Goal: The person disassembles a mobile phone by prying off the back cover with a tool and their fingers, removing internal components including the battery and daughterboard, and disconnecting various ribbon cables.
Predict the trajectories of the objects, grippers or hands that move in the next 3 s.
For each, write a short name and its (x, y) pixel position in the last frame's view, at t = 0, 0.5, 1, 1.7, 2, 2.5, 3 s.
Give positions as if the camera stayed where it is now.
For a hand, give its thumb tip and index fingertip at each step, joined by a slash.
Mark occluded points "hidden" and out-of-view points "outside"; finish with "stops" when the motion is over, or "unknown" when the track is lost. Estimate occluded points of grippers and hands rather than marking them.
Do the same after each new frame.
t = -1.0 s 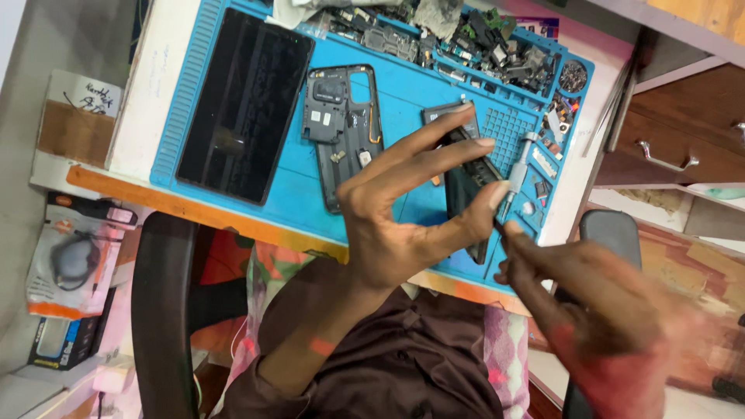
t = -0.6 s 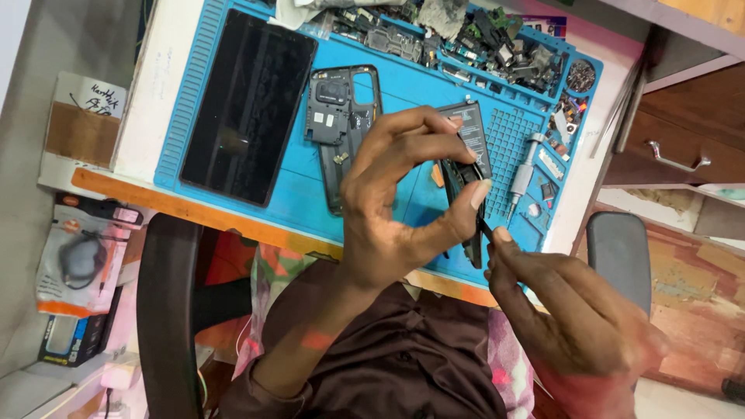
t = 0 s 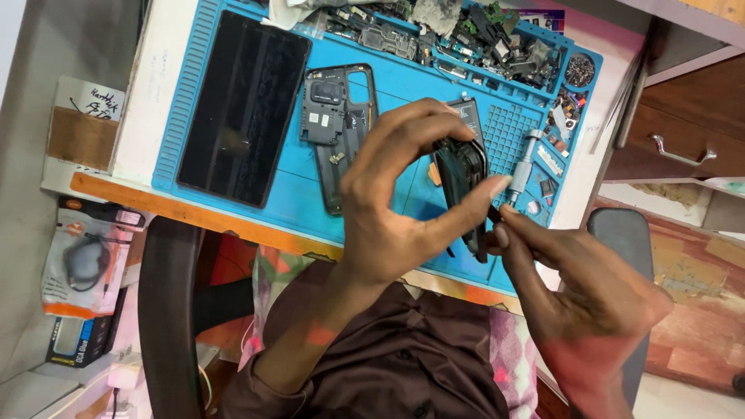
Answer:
black phone body with loose panel: (463, 192) (467, 191) (472, 194) (468, 205) (454, 207) (439, 213) (480, 194)
thin black pry tool: (495, 215) (487, 215) (487, 233) (477, 246) (466, 255) (462, 258) (488, 246)
left hand: (488, 182)/(467, 136) (492, 186)/(471, 150) (493, 200)/(470, 157) (485, 208)/(467, 162) (459, 216)/(451, 174) (452, 223)/(439, 180) (484, 216)/(477, 172)
right hand: (505, 234)/(517, 212) (497, 248)/(505, 223) (499, 284)/(494, 245) (497, 297)/(485, 255) (481, 299)/(476, 260) (466, 285)/(474, 270) (491, 281)/(494, 262)

